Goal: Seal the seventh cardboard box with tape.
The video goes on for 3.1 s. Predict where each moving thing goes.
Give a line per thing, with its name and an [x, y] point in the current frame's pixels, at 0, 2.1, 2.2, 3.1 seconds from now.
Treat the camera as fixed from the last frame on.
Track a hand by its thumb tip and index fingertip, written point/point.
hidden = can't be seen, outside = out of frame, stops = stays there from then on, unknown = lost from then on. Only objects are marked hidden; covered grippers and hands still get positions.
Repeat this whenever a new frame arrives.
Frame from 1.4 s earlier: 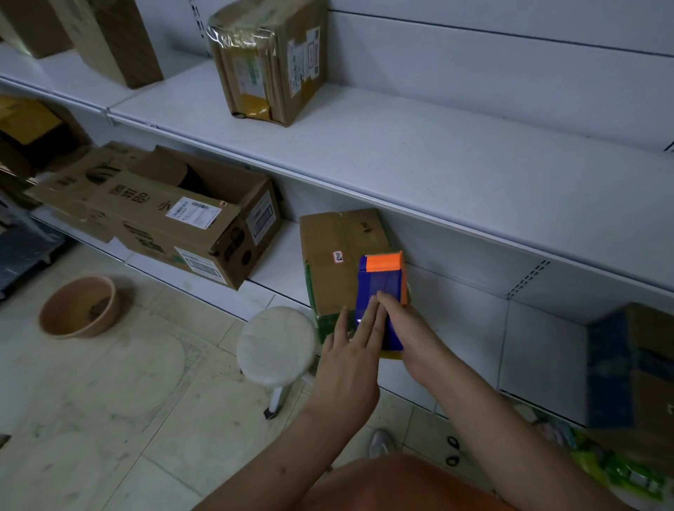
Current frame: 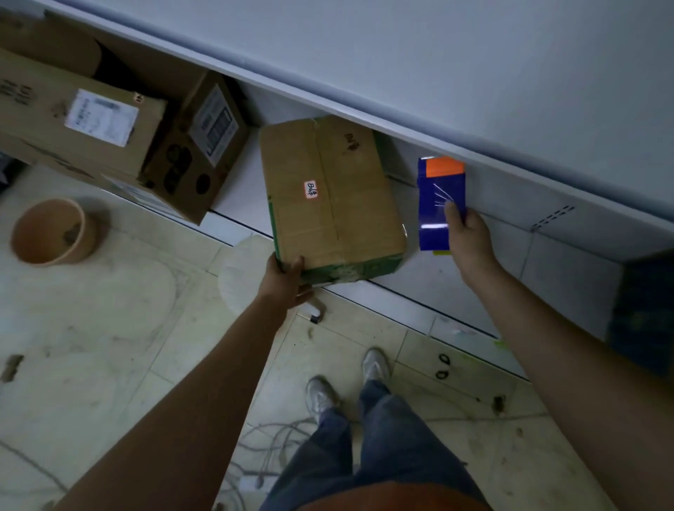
blue and orange tape dispenser: [441, 205] [457, 191] [450, 203] [424, 289]
cardboard box with green corners: [330, 202] hidden [320, 200] [316, 209]
right hand: [447, 204]/[442, 214] [461, 181]/[460, 190] [462, 187]/[455, 202] [436, 269]/[430, 301]

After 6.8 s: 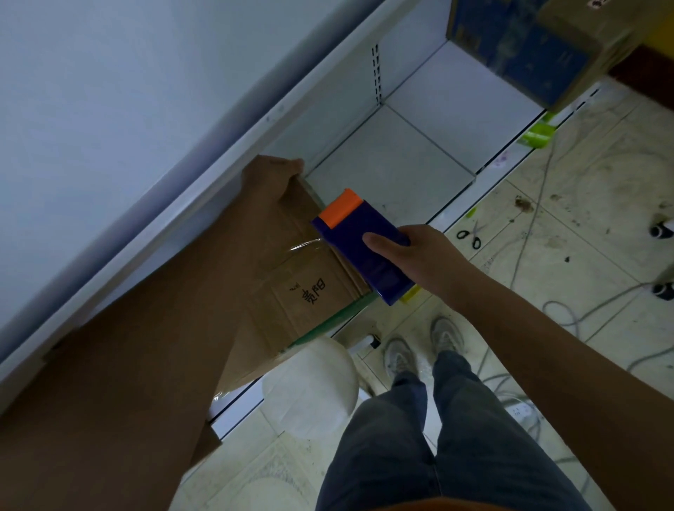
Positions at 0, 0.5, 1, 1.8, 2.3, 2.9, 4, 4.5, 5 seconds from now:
blue and orange tape dispenser: [366, 244] [361, 242] [360, 233] [362, 238] [362, 242] [361, 242] [416, 333] [449, 378] [479, 394]
right hand: [365, 233]/[383, 258] [359, 228]/[376, 255] [363, 220]/[387, 249] [363, 226]/[379, 251] [362, 231]/[378, 254] [364, 226]/[376, 256] [416, 323]/[414, 339] [455, 368]/[451, 387] [489, 386]/[493, 412]

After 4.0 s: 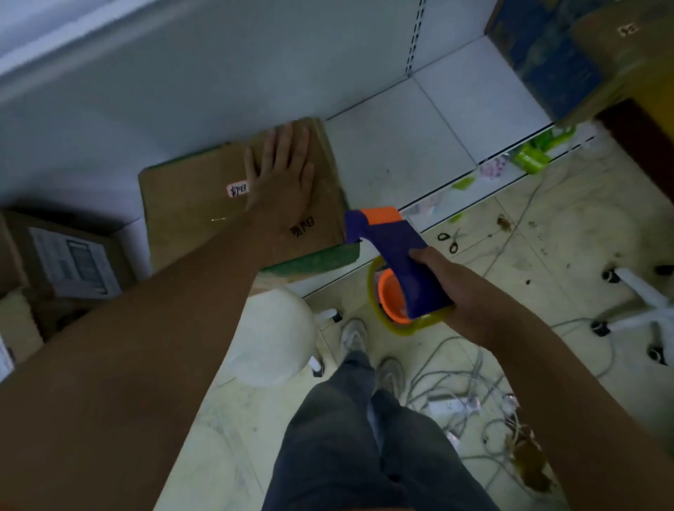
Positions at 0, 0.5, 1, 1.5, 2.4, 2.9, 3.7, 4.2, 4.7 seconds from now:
blue and orange tape dispenser: [401, 266] [418, 318] [451, 315] [490, 350] [455, 301] [444, 246] [373, 249] [365, 250] [361, 250]
left hand: [305, 165]/[299, 132] [307, 161]/[300, 128] [408, 231]/[413, 277] [449, 241]/[456, 255] [409, 168]/[411, 174] [329, 125]/[333, 133] [326, 104]/[313, 115] [323, 103]/[305, 112] [324, 90]/[321, 94]
right hand: [405, 254]/[397, 273] [426, 309]/[418, 327] [461, 307]/[458, 334] [506, 353]/[526, 397] [466, 315]/[478, 344] [451, 252]/[472, 278] [381, 246]/[382, 272] [375, 250]/[377, 275] [371, 250]/[378, 277]

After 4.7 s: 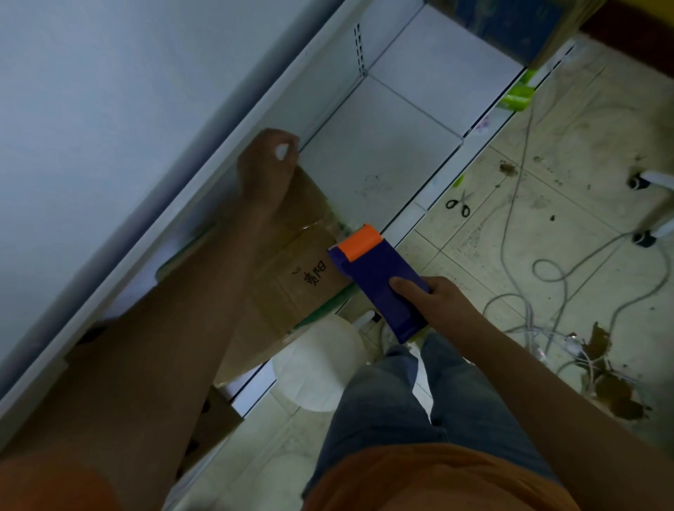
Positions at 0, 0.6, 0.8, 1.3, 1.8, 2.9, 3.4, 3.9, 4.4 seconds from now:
blue and orange tape dispenser: [380, 282] [388, 281] [390, 278] [389, 278] [389, 283] [414, 323] [429, 346] [410, 333] [455, 340]
left hand: [291, 139]/[290, 142] [306, 167]/[310, 177] [307, 159]/[299, 150] [309, 160]/[313, 146] [345, 223]/[347, 230] [357, 231]/[359, 206] [380, 266]/[362, 244] [376, 274]/[373, 265] [383, 269]/[378, 250]
right hand: [390, 279]/[405, 303] [396, 275]/[400, 298] [396, 267]/[401, 291] [395, 270]/[401, 293] [395, 270]/[398, 293] [412, 311]/[424, 334] [413, 320]/[436, 337] [403, 326]/[433, 350] [447, 332]/[484, 363]

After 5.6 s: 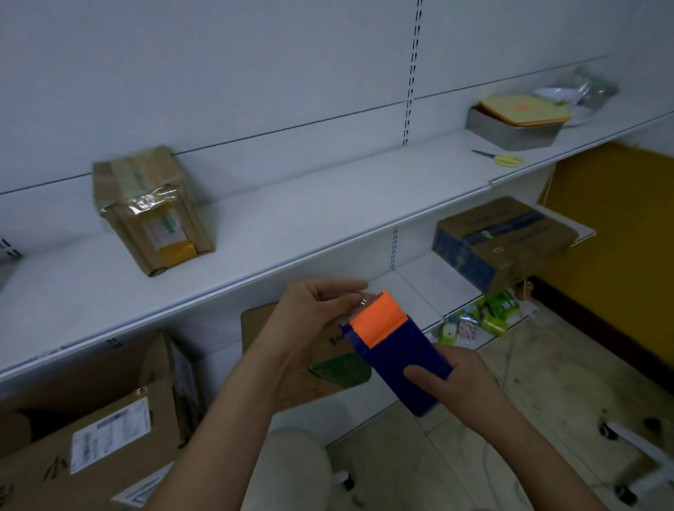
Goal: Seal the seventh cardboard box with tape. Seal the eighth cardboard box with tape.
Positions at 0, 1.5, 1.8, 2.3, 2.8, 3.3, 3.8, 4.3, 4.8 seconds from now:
blue and orange tape dispenser: [395, 352] [337, 362] [335, 374] [352, 383] [373, 352] [369, 355] [370, 351] [339, 382] [319, 430]
left hand: [358, 301]/[365, 291] [329, 358]/[326, 306] [292, 309]/[285, 270] [297, 284]/[297, 250] [356, 364]/[366, 313] [377, 391]/[368, 328] [343, 365]/[346, 354] [323, 370]/[330, 372] [300, 414]/[300, 423]
right hand: [402, 365]/[410, 374] [347, 348]/[334, 369] [325, 376]/[354, 400] [340, 395]/[366, 408] [374, 333]/[365, 355] [367, 326]/[357, 353] [378, 321]/[374, 364] [343, 358]/[341, 383] [310, 401]/[317, 441]

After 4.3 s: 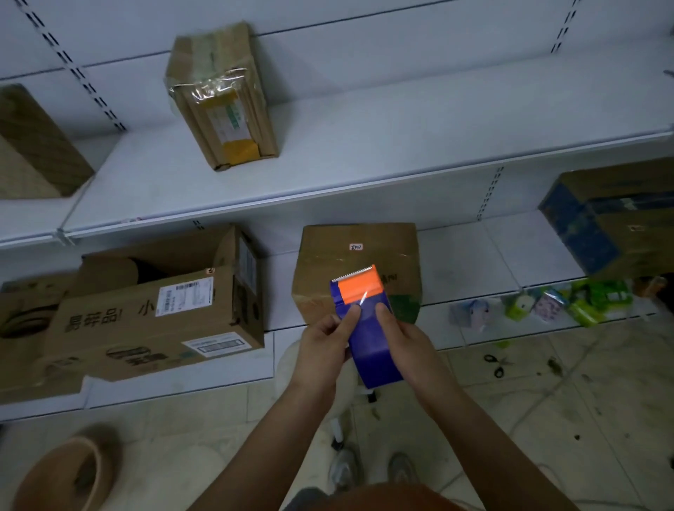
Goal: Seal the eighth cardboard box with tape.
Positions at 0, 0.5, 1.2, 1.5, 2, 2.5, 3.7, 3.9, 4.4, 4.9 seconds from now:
blue and orange tape dispenser: [369, 325] [337, 360] [202, 397] [187, 377] [198, 315] [184, 326] [212, 356] [241, 355] [255, 318] [213, 294]
long open cardboard box with shipping labels: [160, 303] [160, 303] [160, 303] [160, 303] [161, 306] [159, 309] [150, 359] [159, 356] [164, 356] [158, 335]
left hand: [356, 308]/[363, 312] [324, 340]/[322, 347] [130, 414]/[122, 409] [102, 393]/[89, 375] [118, 321]/[106, 292] [110, 325]/[108, 298] [54, 414]/[59, 397] [74, 396]/[82, 379] [101, 381]/[109, 372] [89, 336]/[94, 324]
right hand: [380, 303]/[371, 326] [333, 333]/[334, 368] [199, 373]/[212, 410] [186, 353]/[194, 392] [199, 300]/[203, 323] [181, 305]/[192, 339] [210, 340]/[215, 379] [236, 339]/[253, 369] [246, 303]/[261, 316] [206, 289]/[223, 302]

